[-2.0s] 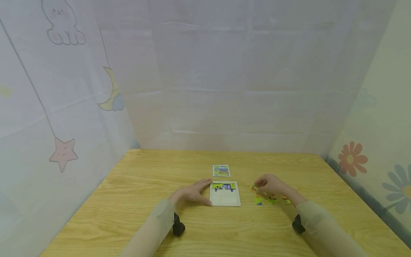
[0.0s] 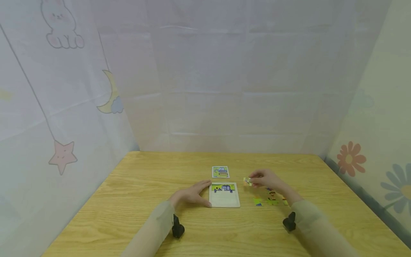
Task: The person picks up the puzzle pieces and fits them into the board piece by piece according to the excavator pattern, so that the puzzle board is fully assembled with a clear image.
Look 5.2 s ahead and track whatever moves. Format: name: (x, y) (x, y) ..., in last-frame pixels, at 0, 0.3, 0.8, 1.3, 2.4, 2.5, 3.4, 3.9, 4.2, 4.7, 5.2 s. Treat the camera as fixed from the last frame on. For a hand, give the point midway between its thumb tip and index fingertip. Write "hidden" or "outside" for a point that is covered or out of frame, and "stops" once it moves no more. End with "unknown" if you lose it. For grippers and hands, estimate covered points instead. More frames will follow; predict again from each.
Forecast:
green and orange puzzle piece: (248, 181) (244, 182) (236, 183) (227, 184) (217, 193) stops
right hand: (244, 179) (240, 179) (231, 180) (224, 182) (213, 190) (213, 190) (212, 192) stops

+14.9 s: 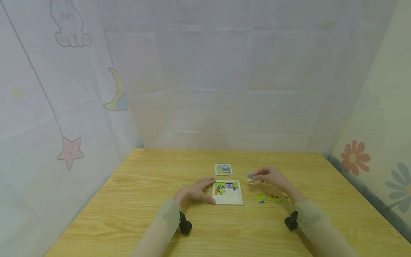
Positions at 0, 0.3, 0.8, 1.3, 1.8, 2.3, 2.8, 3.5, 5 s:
purple-tipped red and green puzzle piece: (251, 178) (246, 179) (239, 180) (233, 185) (230, 188) (228, 190) stops
right hand: (248, 177) (242, 177) (236, 178) (230, 181) (227, 186) (225, 187) (224, 188) stops

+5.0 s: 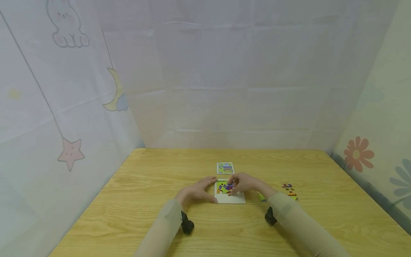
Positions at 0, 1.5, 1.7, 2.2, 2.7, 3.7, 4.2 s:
right hand: (224, 189) (237, 175) (241, 175) (256, 173) (267, 174) (283, 180) (284, 186)

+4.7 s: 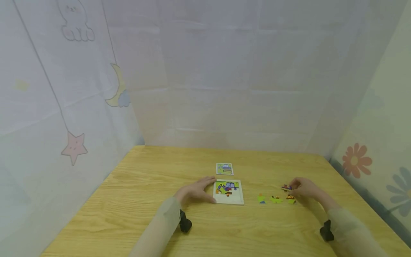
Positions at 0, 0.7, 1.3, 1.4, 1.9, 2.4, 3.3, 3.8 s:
red and purple striped puzzle piece: (287, 188) (286, 185) (276, 181) (274, 180) (264, 179) (255, 180) (240, 185) (236, 190)
right hand: (284, 190) (284, 183) (274, 179) (272, 178) (263, 178) (251, 178) (237, 182) (233, 186)

